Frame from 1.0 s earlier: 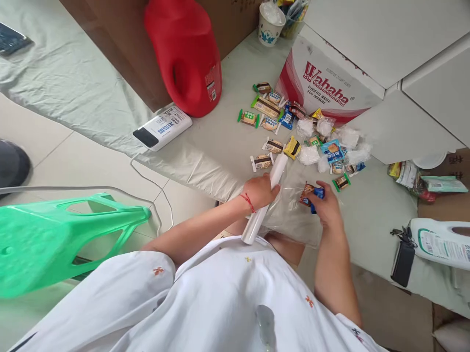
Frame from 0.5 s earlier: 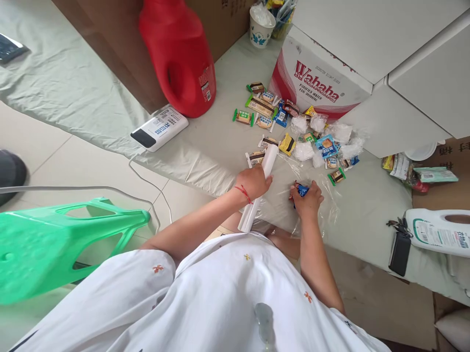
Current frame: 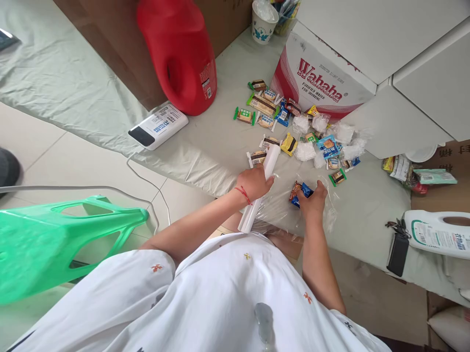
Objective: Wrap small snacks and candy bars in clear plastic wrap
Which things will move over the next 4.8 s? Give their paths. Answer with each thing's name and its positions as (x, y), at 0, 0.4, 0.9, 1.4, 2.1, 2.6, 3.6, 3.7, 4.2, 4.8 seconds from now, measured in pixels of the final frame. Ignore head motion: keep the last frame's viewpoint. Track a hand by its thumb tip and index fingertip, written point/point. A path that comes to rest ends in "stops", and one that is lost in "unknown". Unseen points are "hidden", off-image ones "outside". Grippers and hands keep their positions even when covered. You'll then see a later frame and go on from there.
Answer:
roll of plastic wrap: (259, 188) (260, 188) (260, 187) (260, 188) (229, 153) (210, 142) (220, 144) stops
yellow snack packet: (289, 144) (289, 144) (294, 137) (291, 189) hidden hidden (293, 191) (292, 193) (294, 194) (295, 200)
clear plastic wrap sheet: (297, 203) (289, 203) (298, 204) (297, 213) (285, 196) (297, 200) (307, 201) (307, 203) (307, 206) (306, 215)
left hand: (272, 177)/(260, 171) (273, 177)/(260, 171) (272, 177)/(259, 171) (273, 177)/(260, 170) (243, 147)/(226, 138) (228, 132)/(209, 116) (287, 170)/(285, 174) (283, 171)/(282, 175) (292, 161)/(282, 164) (300, 195)/(300, 173)
right hand: (299, 187)/(317, 179) (301, 167)/(314, 159) (295, 145)/(297, 129) (291, 191)/(289, 177) (286, 189)/(282, 178) (285, 188)/(281, 179) (294, 199)/(286, 190) (296, 202)/(290, 192) (302, 217)/(293, 203) (277, 228)/(283, 217)

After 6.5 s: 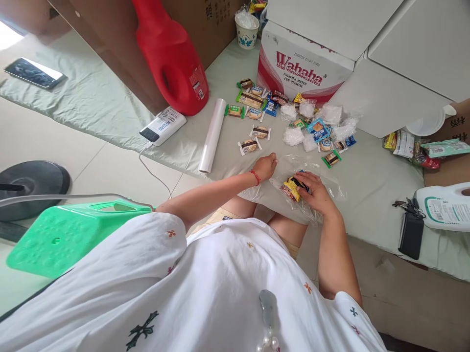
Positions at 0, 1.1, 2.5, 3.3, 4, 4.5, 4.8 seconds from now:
blue snack packet: (303, 183) (304, 174) (314, 175) (320, 172) (311, 176) (307, 175) (309, 181)
clear plastic wrap sheet: (300, 189) (300, 185) (304, 188) (307, 189) (308, 195) (300, 195) (298, 186)
left hand: (276, 160)/(276, 164) (290, 182)/(289, 184) (294, 182)/(293, 186) (296, 180)/(297, 182) (299, 180)/(299, 184) (297, 180)/(294, 180) (292, 176)/(288, 163)
right hand: (297, 186)/(291, 176) (308, 189)/(307, 194) (309, 173)/(308, 174) (315, 173)/(314, 172) (314, 174)/(320, 179) (294, 186)/(299, 188) (296, 196)/(293, 191)

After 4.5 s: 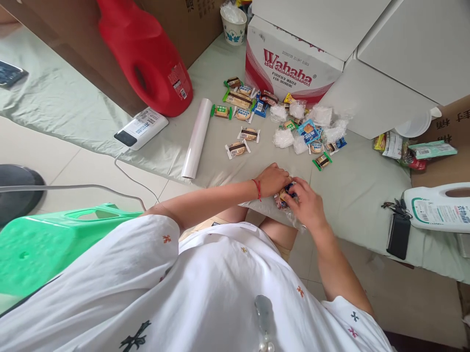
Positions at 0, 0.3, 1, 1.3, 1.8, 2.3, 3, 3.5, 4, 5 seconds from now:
blue snack packet: (290, 189) (295, 190) (293, 187) (296, 187) (289, 190) (300, 192) (300, 195) (300, 195) (299, 198) (297, 204)
yellow snack packet: (282, 198) (282, 195) (281, 194) (286, 197) (289, 196) (292, 195) hidden hidden hidden hidden
clear plastic wrap sheet: (290, 200) (288, 192) (288, 192) (291, 193) (293, 200) (304, 205) (307, 209) (304, 210) (288, 197) (300, 206)
left hand: (287, 185)/(285, 185) (282, 181)/(278, 167) (282, 184)/(280, 183) (287, 186)/(287, 184) (289, 197)/(288, 196) (292, 200)/(303, 197) (295, 206)/(302, 200) (288, 207)/(300, 202) (289, 206)/(293, 208) (296, 190)/(297, 194)
right hand: (284, 193)/(289, 194) (286, 202)/(283, 196) (286, 203)/(281, 197) (285, 203)/(285, 185) (295, 188)/(293, 178) (321, 190)/(317, 185) (324, 231)/(324, 232) (317, 224)/(319, 228) (305, 187)/(299, 187) (303, 194)/(302, 190)

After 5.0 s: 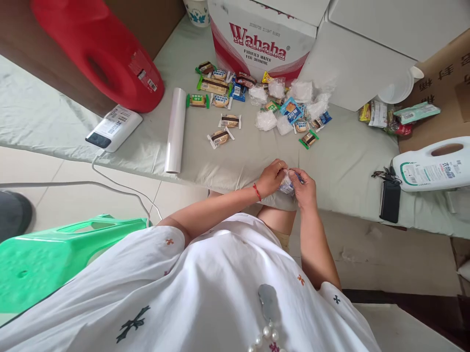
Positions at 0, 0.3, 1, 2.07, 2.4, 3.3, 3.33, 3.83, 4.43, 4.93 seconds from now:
blue snack packet: (287, 184) (285, 185) (281, 181) (293, 170) (288, 175) hidden hidden hidden hidden hidden
yellow snack packet: hidden hidden (270, 182) (288, 175) (285, 180) hidden hidden hidden hidden hidden
clear plastic wrap sheet: (287, 182) (284, 181) (275, 182) (288, 174) (283, 182) (402, 110) (396, 110) (390, 108) stops
crinkled piece of plastic wrap: (317, 109) (317, 109) (317, 109) (317, 109) (317, 109) (317, 109) (317, 109) (317, 109) (319, 115) (276, 171)
left hand: (284, 170)/(286, 173) (291, 173)/(285, 173) (273, 155)/(275, 166) (284, 195)/(289, 187) (286, 182)/(283, 180) (236, 176)/(233, 178) (233, 177)/(232, 177) (226, 175)/(232, 176) (229, 175)/(235, 176) (272, 178)/(263, 182)
right hand: (292, 172)/(291, 170) (293, 170)/(291, 168) (285, 180)/(284, 174) (291, 176)/(288, 174) (293, 181)/(285, 183) (399, 121)/(396, 125) (388, 124)/(387, 128) (326, 159)/(329, 161) (321, 115)/(327, 125) (287, 171)/(291, 180)

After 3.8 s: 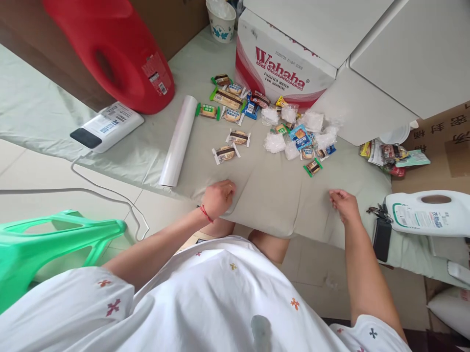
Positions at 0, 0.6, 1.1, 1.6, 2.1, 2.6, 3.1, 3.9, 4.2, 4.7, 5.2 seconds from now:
crinkled piece of plastic wrap: (325, 140) (328, 150) (281, 202) (274, 208) (278, 205) (276, 204) (266, 204) (269, 209) (279, 204) (262, 202) (264, 200)
left hand: (225, 196)/(232, 198) (230, 196)/(236, 199) (276, 209)/(265, 210) (261, 196)/(260, 197) (279, 214)/(273, 206) (262, 193)/(257, 200) (262, 194)/(255, 195) (258, 189)/(252, 194) (246, 176)/(243, 184) (247, 173)/(245, 183) unknown
right hand: (328, 191)/(329, 192) (329, 149)/(333, 160) (291, 203)/(293, 211) (289, 213)/(294, 198) (279, 206)/(279, 206) (304, 197)/(295, 193) (276, 206)/(279, 201) (295, 194)/(295, 196) (319, 202)/(321, 205) (278, 220)/(285, 208) (294, 213)/(294, 213)

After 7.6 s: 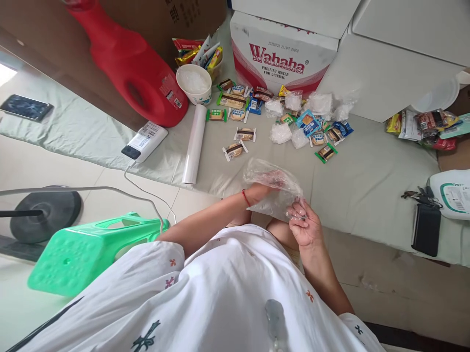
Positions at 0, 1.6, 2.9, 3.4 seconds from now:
crinkled piece of plastic wrap: (275, 190) (272, 179) stops
white paper cup with blue print: (195, 85) (195, 85) (294, 72) (309, 84)
left hand: (283, 185)/(281, 177) (224, 154)/(223, 148) (285, 91)/(279, 91) (292, 93)/(289, 94)
right hand: (300, 201)/(302, 203) (319, 157)/(323, 149) (321, 187)/(319, 186) (302, 98)/(329, 65)

